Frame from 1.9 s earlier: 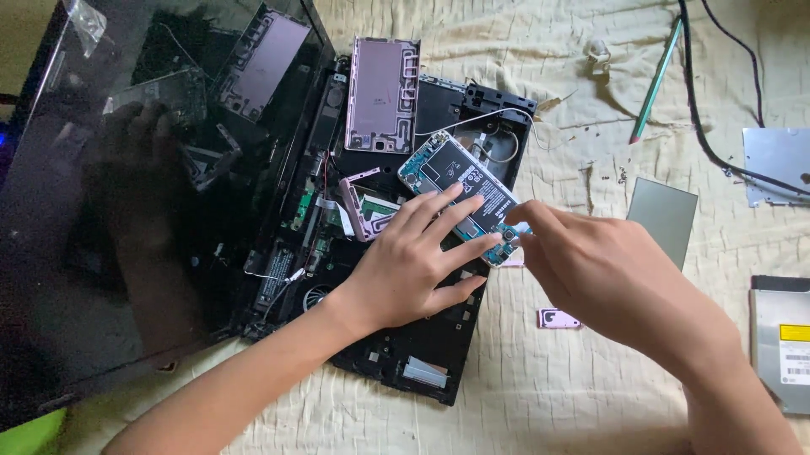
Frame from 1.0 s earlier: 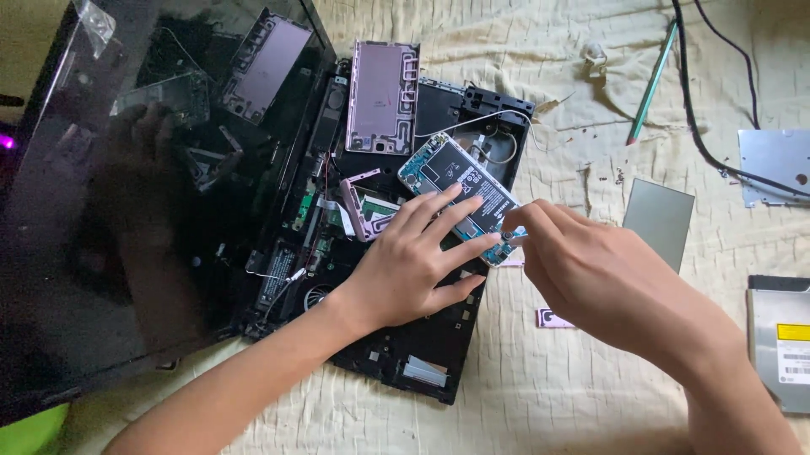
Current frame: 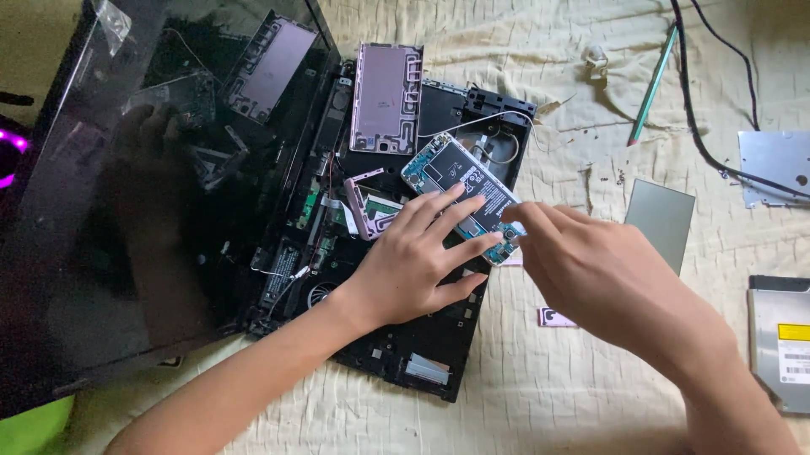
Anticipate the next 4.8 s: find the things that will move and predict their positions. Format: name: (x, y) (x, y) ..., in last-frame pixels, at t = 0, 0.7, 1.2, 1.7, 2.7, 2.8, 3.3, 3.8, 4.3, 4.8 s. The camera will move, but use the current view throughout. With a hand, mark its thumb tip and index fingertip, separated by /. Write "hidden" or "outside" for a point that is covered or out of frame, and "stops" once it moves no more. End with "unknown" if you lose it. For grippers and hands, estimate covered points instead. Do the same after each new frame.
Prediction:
right hand: (530, 251)/(526, 220) (519, 231)/(542, 229) (523, 230)/(543, 246) (527, 251)/(539, 245) (528, 247)/(535, 245) (529, 248)/(534, 245) (529, 250)/(534, 247) (528, 251)/(524, 227) (526, 231)/(541, 244) (536, 247)/(531, 251)

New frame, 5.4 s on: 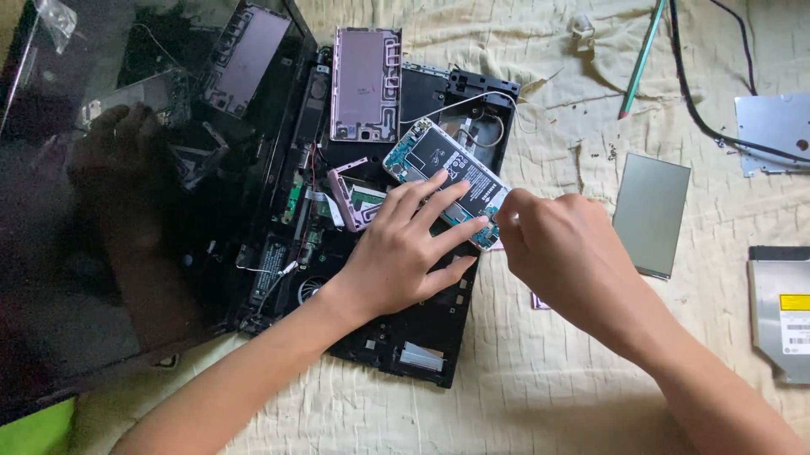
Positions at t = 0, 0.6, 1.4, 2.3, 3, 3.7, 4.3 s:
white precision screwdriver: (514, 219) (579, 199) (632, 169) (649, 161) (665, 156) (668, 154) (673, 155)
right hand: (513, 221)/(515, 230) (558, 206)/(555, 200) (612, 168)/(608, 161) (634, 158)/(636, 157) (645, 150)/(648, 151) (649, 148)/(649, 148) (657, 146)/(654, 145)

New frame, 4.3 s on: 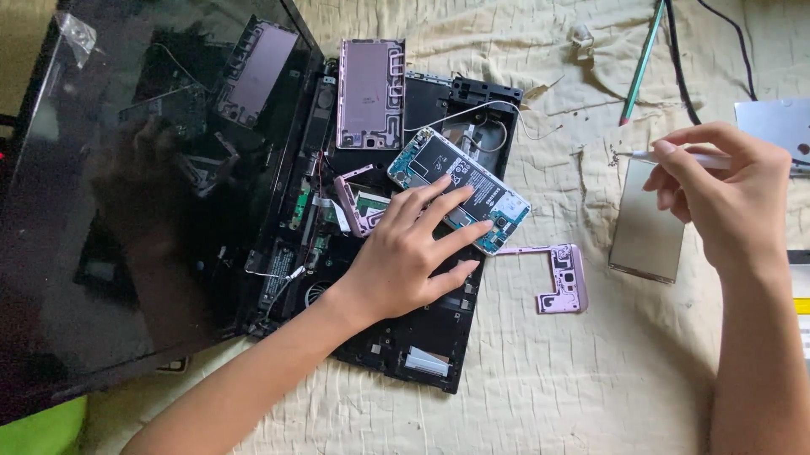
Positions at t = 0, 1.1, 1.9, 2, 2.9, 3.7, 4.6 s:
white precision screwdriver: (678, 158) (527, 258) (530, 259) (529, 259) (530, 255) (530, 255) (510, 255)
left hand: (474, 262)/(488, 223) (475, 255)/(478, 242) (476, 255)/(454, 256) (474, 252)/(451, 254) (465, 241)/(464, 242) (457, 237)/(469, 237) (456, 242)/(467, 243)
right hand: (662, 150)/(659, 149) (504, 254)/(496, 252) (508, 258)/(498, 254) (510, 256)/(499, 254) (510, 253)/(499, 249) (508, 250)/(496, 245) (515, 249)/(490, 243)

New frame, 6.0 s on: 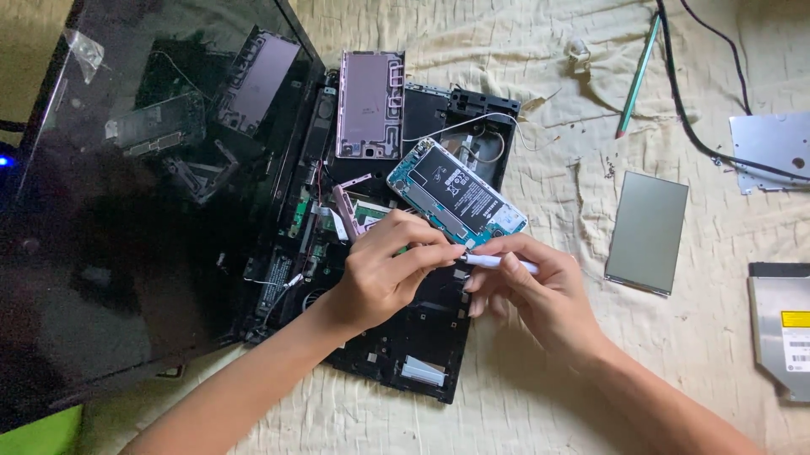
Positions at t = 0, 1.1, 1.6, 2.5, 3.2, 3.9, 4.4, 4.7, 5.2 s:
white precision screwdriver: (499, 263) (494, 263) (494, 265) (497, 182) (423, 158) (426, 158) (429, 156) (433, 150) (433, 162)
left hand: (451, 252)/(464, 253) (454, 255)/(466, 258) (456, 259)/(464, 261) (387, 198)/(384, 169) (428, 225)/(400, 177) (431, 229)/(401, 175) (431, 227)/(401, 173) (430, 228)/(401, 171) (410, 211)/(403, 207)
right hand: (510, 255)/(483, 253) (506, 253)/(474, 254) (507, 254)/(478, 254) (471, 199)/(479, 175) (404, 162)/(421, 157) (408, 160)/(422, 156) (415, 160)/(421, 155) (411, 155)/(420, 147) (402, 165)/(413, 168)

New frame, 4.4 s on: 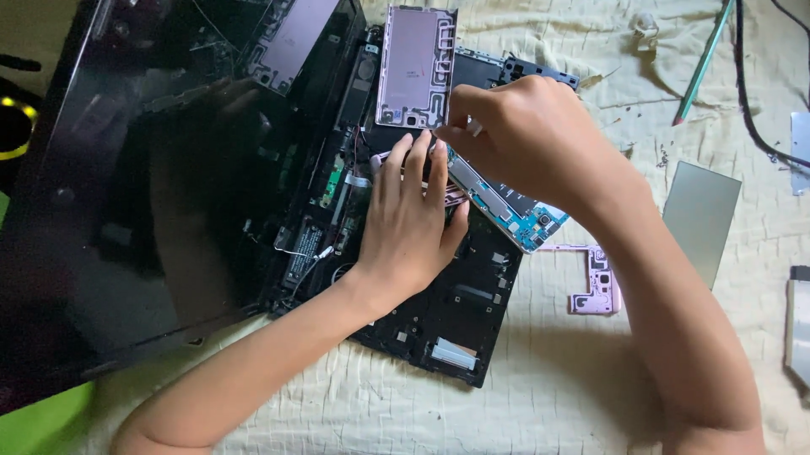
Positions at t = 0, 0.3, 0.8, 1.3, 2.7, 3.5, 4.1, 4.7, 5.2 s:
white precision screwdriver: (473, 126) (479, 120) (483, 133) (505, 150) (505, 181) (501, 181) (491, 188) (507, 134) (481, 127)
left hand: (462, 204)/(437, 142) (462, 204)/(439, 141) (446, 185)/(440, 180) (443, 189)/(449, 178) (470, 212)/(462, 211) (464, 210)/(457, 214) (460, 205)/(449, 213) (456, 195)/(447, 194) (455, 203)/(454, 173)
right hand: (458, 130)/(464, 124) (455, 124)/(465, 115) (449, 134)/(460, 138) (480, 143)/(491, 145) (475, 178)/(483, 181) (476, 183)/(484, 186) (468, 207)/(473, 192) (481, 133)/(480, 111) (461, 126)/(463, 98)

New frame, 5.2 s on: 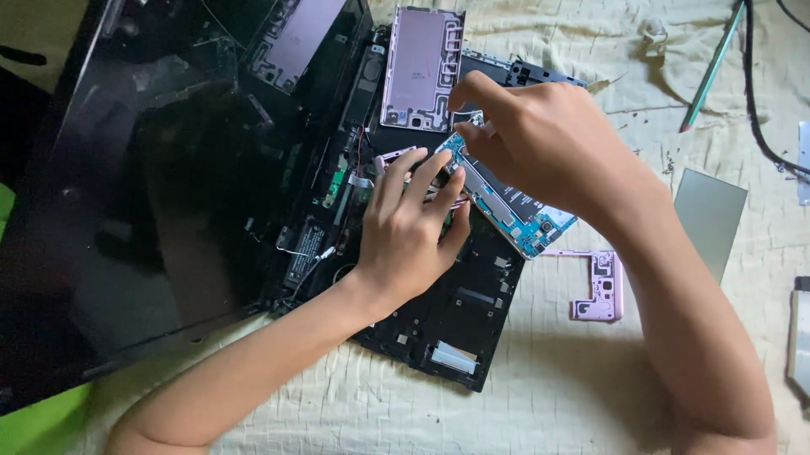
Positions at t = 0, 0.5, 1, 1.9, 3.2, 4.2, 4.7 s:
right hand: (468, 127)/(470, 99) (468, 133)/(467, 106) (470, 134)/(468, 111) (465, 132)/(468, 112) (433, 126)/(464, 117) (455, 122)/(476, 128) (476, 143)/(450, 121)

